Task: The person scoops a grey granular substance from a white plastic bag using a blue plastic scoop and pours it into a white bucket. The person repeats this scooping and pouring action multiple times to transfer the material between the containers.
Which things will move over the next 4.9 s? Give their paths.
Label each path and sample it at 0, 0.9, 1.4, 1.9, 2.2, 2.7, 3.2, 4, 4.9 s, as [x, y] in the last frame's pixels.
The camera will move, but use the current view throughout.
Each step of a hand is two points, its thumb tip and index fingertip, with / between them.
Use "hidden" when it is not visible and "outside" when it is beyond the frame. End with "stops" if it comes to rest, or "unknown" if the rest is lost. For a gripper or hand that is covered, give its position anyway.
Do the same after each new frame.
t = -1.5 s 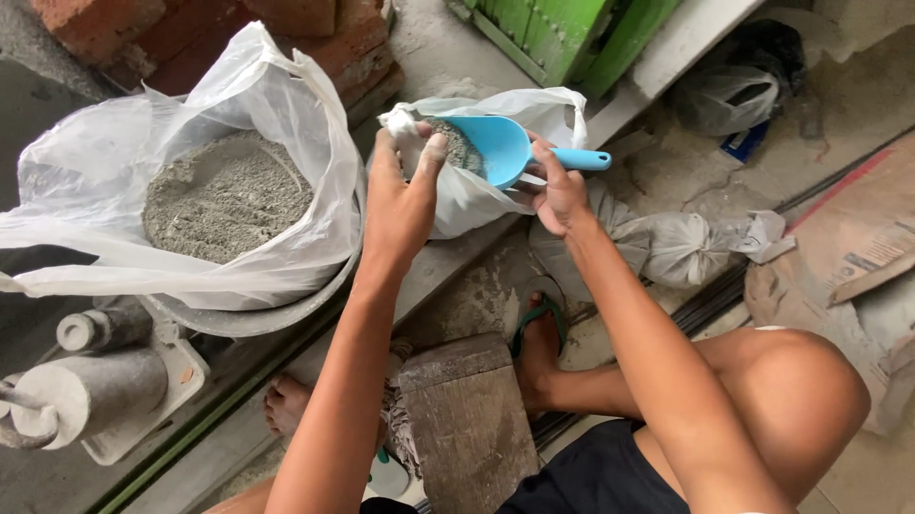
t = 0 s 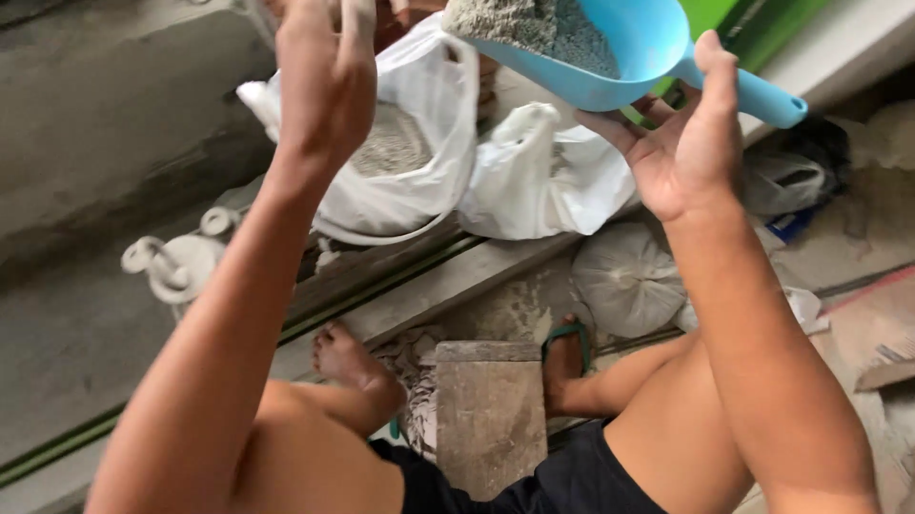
blue plastic scoop: [608, 43] [464, 138] [411, 117] [396, 113] [406, 135] [391, 140] [405, 170] [404, 122] [400, 138]
large translucent white plastic bag of grey powder: [389, 140] [386, 154] [373, 144] [359, 147] [352, 144] [365, 138] [386, 128] [376, 149] [366, 153]
left hand: outside/[395, 32] [316, 96]/[299, 105] [307, 125]/[262, 151] [239, 70]/[254, 115] [229, 56]/[252, 94] [269, 28]/[263, 47] [478, 48]/[464, 33] [379, 42]/[388, 24] [349, 201]/[351, 201]
right hand: [707, 48]/[668, 48] [517, 129]/[511, 108] [444, 102]/[454, 65] [428, 92]/[417, 64] [443, 129]/[424, 100] [411, 179]/[382, 138] [395, 200]/[381, 165] [415, 158]/[384, 129] [420, 164]/[406, 118]

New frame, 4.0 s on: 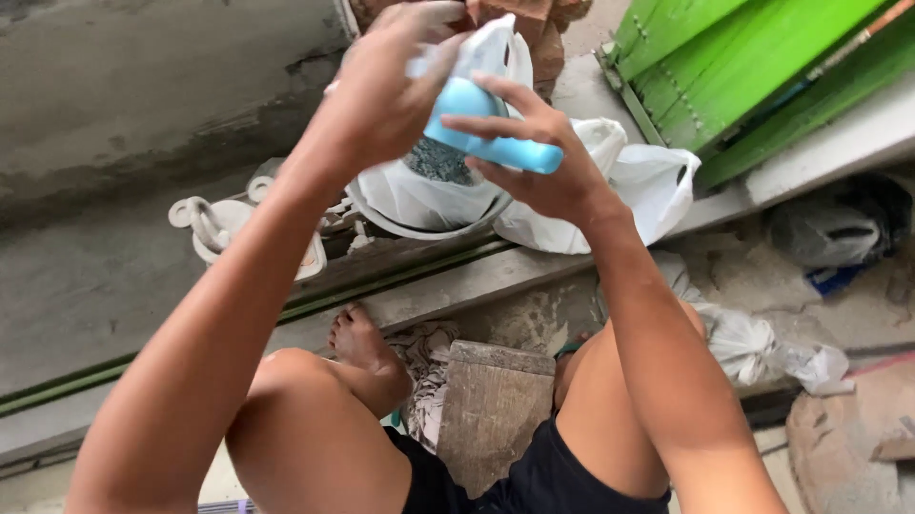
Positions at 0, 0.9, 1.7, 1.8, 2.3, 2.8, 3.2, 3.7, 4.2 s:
blue plastic scoop: [469, 121] [462, 137] [463, 120] [467, 109] [510, 69] [736, 105] [713, 185] [618, 171] [577, 181]
small white plastic bag: [615, 186] [615, 186] [615, 186] [615, 186] [615, 186] [615, 186] [644, 192] [744, 145] [716, 143]
left hand: [464, 41]/[474, 23] [398, 191]/[399, 191] [309, 96]/[336, 151] [312, 93]/[336, 139] [323, 67]/[303, 100] [627, 190]/[581, 141] [596, 155]/[595, 144] [607, 167]/[598, 176] [587, 197]/[593, 201]
right hand: [473, 159]/[449, 126] [476, 165]/[471, 118] [485, 158]/[474, 111] [487, 145]/[478, 101] [597, 85]/[596, 40] [819, 144]/[813, 129] [761, 193]/[783, 169] [606, 195]/[613, 169] [568, 198]/[572, 180]

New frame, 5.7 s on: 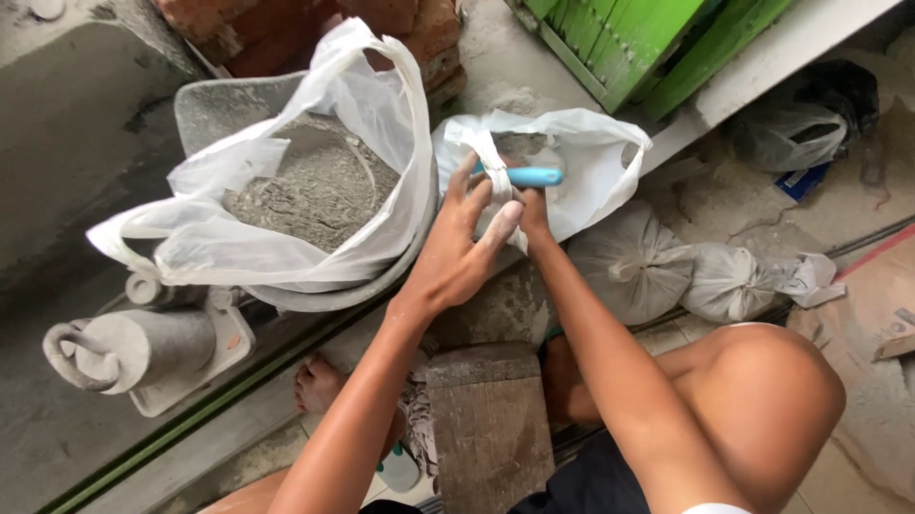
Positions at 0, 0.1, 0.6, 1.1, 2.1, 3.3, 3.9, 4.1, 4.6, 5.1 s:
blue plastic scoop: [508, 174] [515, 174] [542, 164] [616, 148] [536, 104] [281, 192] [313, 220] [315, 194] [342, 245] [325, 239]
large translucent white plastic bag of grey powder: [307, 186] [307, 186] [307, 186] [307, 186] [307, 186] [253, 248] [254, 242] [272, 239] [314, 198] [319, 213]
small white plastic bag: [543, 171] [542, 171] [539, 197] [572, 235] [515, 240] stops
left hand: [524, 204]/[509, 206] [520, 199]/[512, 197] [505, 167]/[498, 166] [519, 161]/[478, 135] [196, 156]/[182, 62] [92, 161]/[64, 111] [92, 155]/[62, 116] [160, 139]/[21, 74] [336, 150]/[362, 122] [333, 108]/[336, 108]
right hand: [498, 154]/[502, 140] [497, 168]/[490, 158] [584, 163]/[581, 150] [692, 154]/[673, 141] [687, 98]/[643, 94] [313, 214]/[292, 146] [369, 245]/[331, 229] [385, 227]/[346, 197] [365, 284]/[309, 250] [354, 273]/[303, 241]

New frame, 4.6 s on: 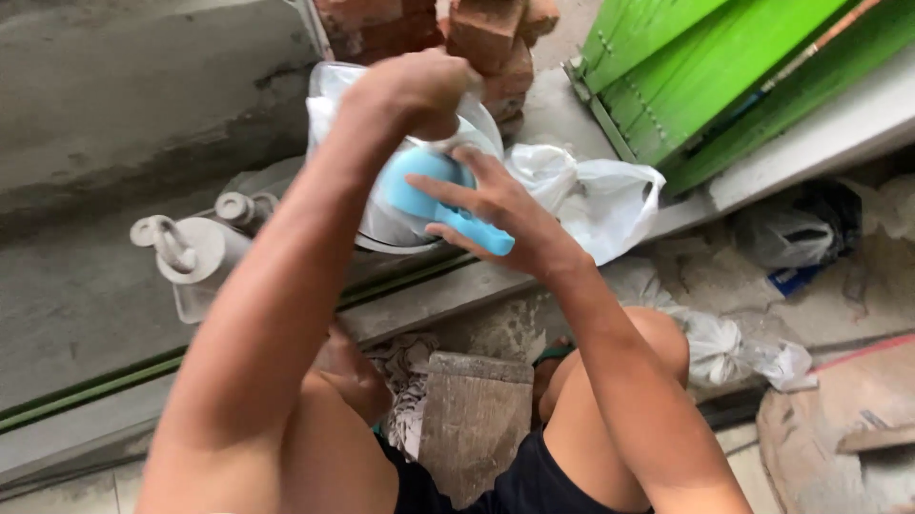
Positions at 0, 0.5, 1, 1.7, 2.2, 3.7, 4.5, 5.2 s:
blue plastic scoop: [429, 188] [420, 179] [424, 167] [411, 157] [401, 172] [607, 211] [563, 193] [564, 203]
large translucent white plastic bag of grey powder: [407, 157] [404, 172] [401, 173] [396, 170] [392, 169] [397, 156] stops
small white plastic bag: [586, 200] [586, 200] [586, 200] [586, 200] [586, 200] [570, 201] [605, 158] [582, 166]
left hand: [440, 123]/[460, 111] [449, 91]/[451, 92] [463, 88]/[457, 66] [328, 217]/[271, 222] [323, 141]/[327, 145] [573, 193]/[572, 187] [559, 180]/[571, 172] [552, 182]/[545, 175]
right hand: [433, 227]/[408, 182] [428, 215]/[408, 172] [433, 197]/[421, 153] [436, 187]/[417, 143] [415, 211]/[391, 174] [595, 225]/[603, 199] [537, 184]/[541, 171] [563, 192]/[564, 187]

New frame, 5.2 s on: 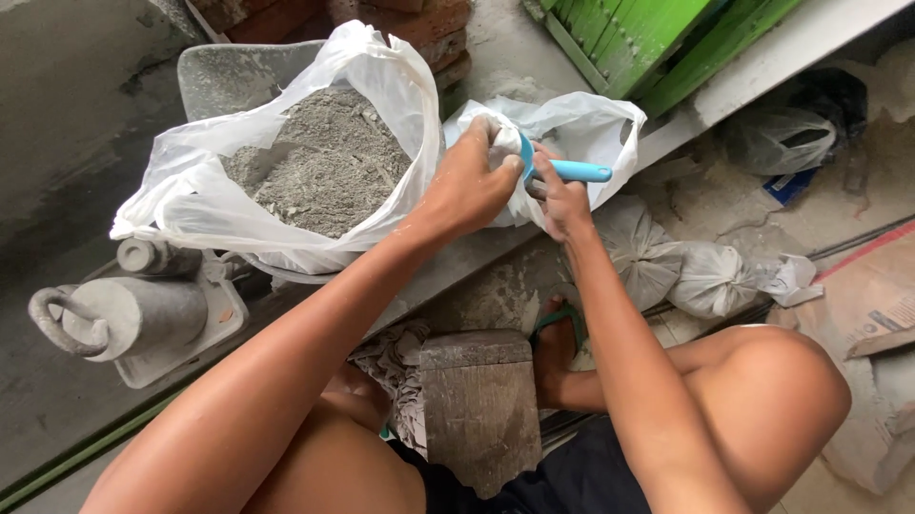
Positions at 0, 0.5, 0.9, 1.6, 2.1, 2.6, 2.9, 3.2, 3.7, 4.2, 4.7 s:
blue plastic scoop: [536, 163] [603, 151] [682, 96] [476, 149] [420, 178] [343, 181] [363, 168] [330, 176] [316, 194] [312, 186] [284, 176]
large translucent white plastic bag of grey powder: [315, 164] [315, 164] [315, 164] [315, 164] [322, 191] [315, 187] [346, 160] [335, 169] [315, 187] [311, 197] [308, 190]
small white plastic bag: [550, 154] [539, 210] [532, 245] stops
left hand: [517, 162]/[507, 151] [533, 155]/[507, 138] [532, 110]/[513, 99] [238, 169]/[153, 100] [222, 178]/[236, 190] [181, 134]/[149, 140] [264, 161]/[239, 138] [208, 135]/[197, 166] [176, 180]/[196, 250] [136, 155]/[173, 198] [133, 152]/[178, 200]
right hand: [533, 152]/[534, 142] [670, 155]/[655, 155] [819, 107]/[773, 125] [604, 146]/[542, 127] [492, 171]/[468, 115] [382, 170]/[377, 105] [379, 190]/[374, 117] [373, 223]/[343, 170] [353, 230]/[310, 195] [377, 210]/[348, 153] [343, 218]/[300, 190]

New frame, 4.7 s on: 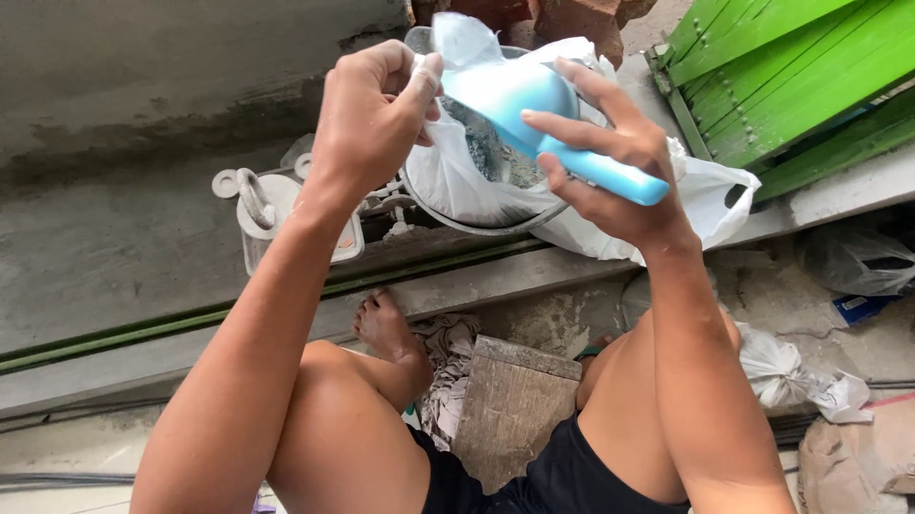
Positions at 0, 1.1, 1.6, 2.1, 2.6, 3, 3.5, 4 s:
blue plastic scoop: [522, 107] [798, 193] [683, 205] [665, 193] [642, 201] [634, 209] [648, 214] [759, 211]
small white plastic bag: [658, 207] [692, 225] [636, 207] [671, 203] [690, 215] [669, 210] [643, 215] [645, 220]
left hand: [441, 55]/[440, 101] [716, 161]/[682, 175] [611, 170]/[618, 131] [647, 133]/[645, 138] [654, 154]/[658, 154] [633, 165]/[638, 163] [630, 141]/[638, 148] [705, 111]/[692, 116]
right hand: [544, 153]/[531, 119] [864, 237]/[875, 220] [715, 214]/[724, 204] [657, 206]/[675, 183] [637, 212]/[643, 192] [639, 201]/[642, 187] [688, 235]/[681, 220] [841, 256]/[810, 227]

